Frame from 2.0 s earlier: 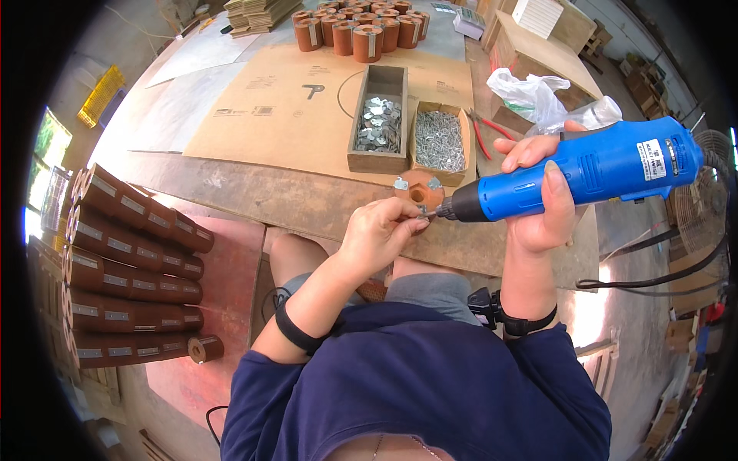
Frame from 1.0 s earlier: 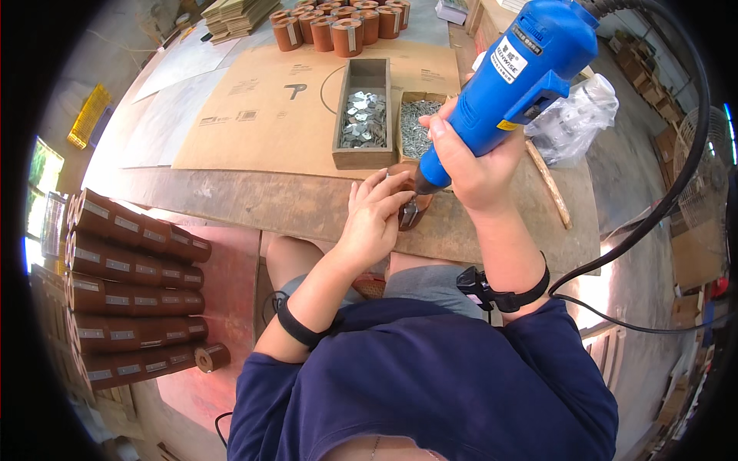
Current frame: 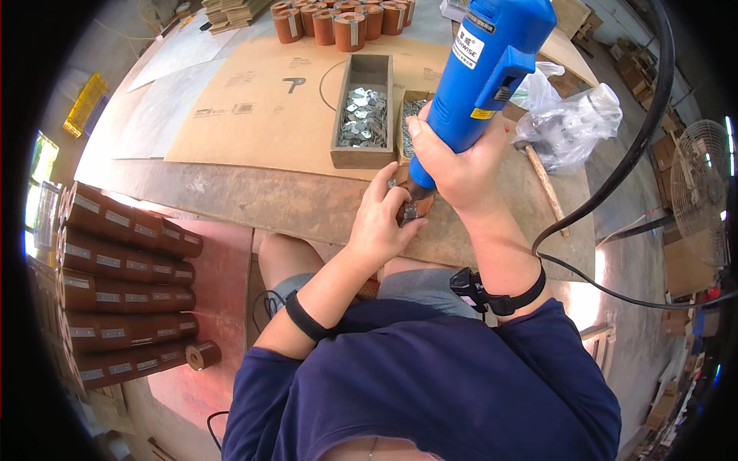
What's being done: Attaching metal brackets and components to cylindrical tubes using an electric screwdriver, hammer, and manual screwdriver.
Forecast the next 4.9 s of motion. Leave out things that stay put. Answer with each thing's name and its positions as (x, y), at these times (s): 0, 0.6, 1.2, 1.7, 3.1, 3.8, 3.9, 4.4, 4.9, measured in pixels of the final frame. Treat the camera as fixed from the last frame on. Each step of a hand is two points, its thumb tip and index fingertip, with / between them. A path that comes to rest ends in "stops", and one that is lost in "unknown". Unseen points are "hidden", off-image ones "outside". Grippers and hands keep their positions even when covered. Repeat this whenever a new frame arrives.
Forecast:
blue electric screwdriver: (479, 81) (468, 83) (524, 162) (511, 175) stops
red-handled manual screwdriver: hidden hidden (472, 183) (472, 183) (489, 219) (459, 199) (444, 199) (419, 201) (420, 202)
brown cylindrical tube with metal brackets: (409, 196) (408, 196) (407, 194) (408, 196) (384, 212) (392, 215) stops
left hand: (414, 221)/(408, 187) (419, 225)/(404, 204) (415, 221)/(401, 200) (408, 222)/(405, 198) (386, 240)/(381, 216) (388, 241)/(388, 218) stops
right hand: (414, 128)/(436, 93) (411, 128)/(426, 99) (509, 159)/(514, 154) (502, 180)/(526, 170) (486, 232)/(493, 225) (475, 161)/(478, 161) (459, 153)/(460, 164) (440, 159)/(433, 173) (439, 163)/(435, 180)

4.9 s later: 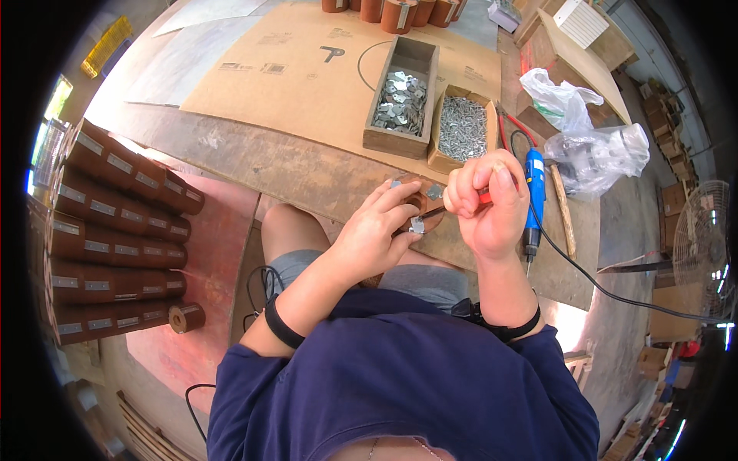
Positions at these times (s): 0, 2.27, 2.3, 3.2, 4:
red-handled manual screwdriver: (467, 203) (450, 191) (451, 191) (452, 202) (445, 195)
right hand: (492, 167)/(483, 184) (451, 178)/(453, 194) (451, 175)/(453, 193) (462, 190)/(460, 205) (440, 176)/(448, 193)

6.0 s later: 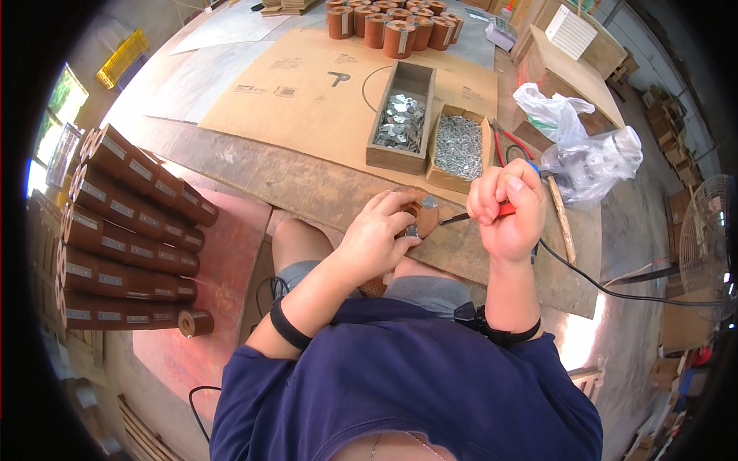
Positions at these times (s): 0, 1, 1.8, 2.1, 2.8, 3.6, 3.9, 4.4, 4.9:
red-handled manual screwdriver: (484, 212) (453, 209) (429, 206) (433, 199) (476, 212) (444, 209) (441, 210) (438, 211) (416, 209)
right hand: (509, 178)/(506, 196) (473, 168)/(470, 190) (422, 176)/(434, 198) (433, 176)/(442, 193) (509, 174)/(498, 193) (477, 164)/(462, 186) (479, 165)/(464, 188) (466, 170)/(454, 191) (410, 192)/(415, 207)

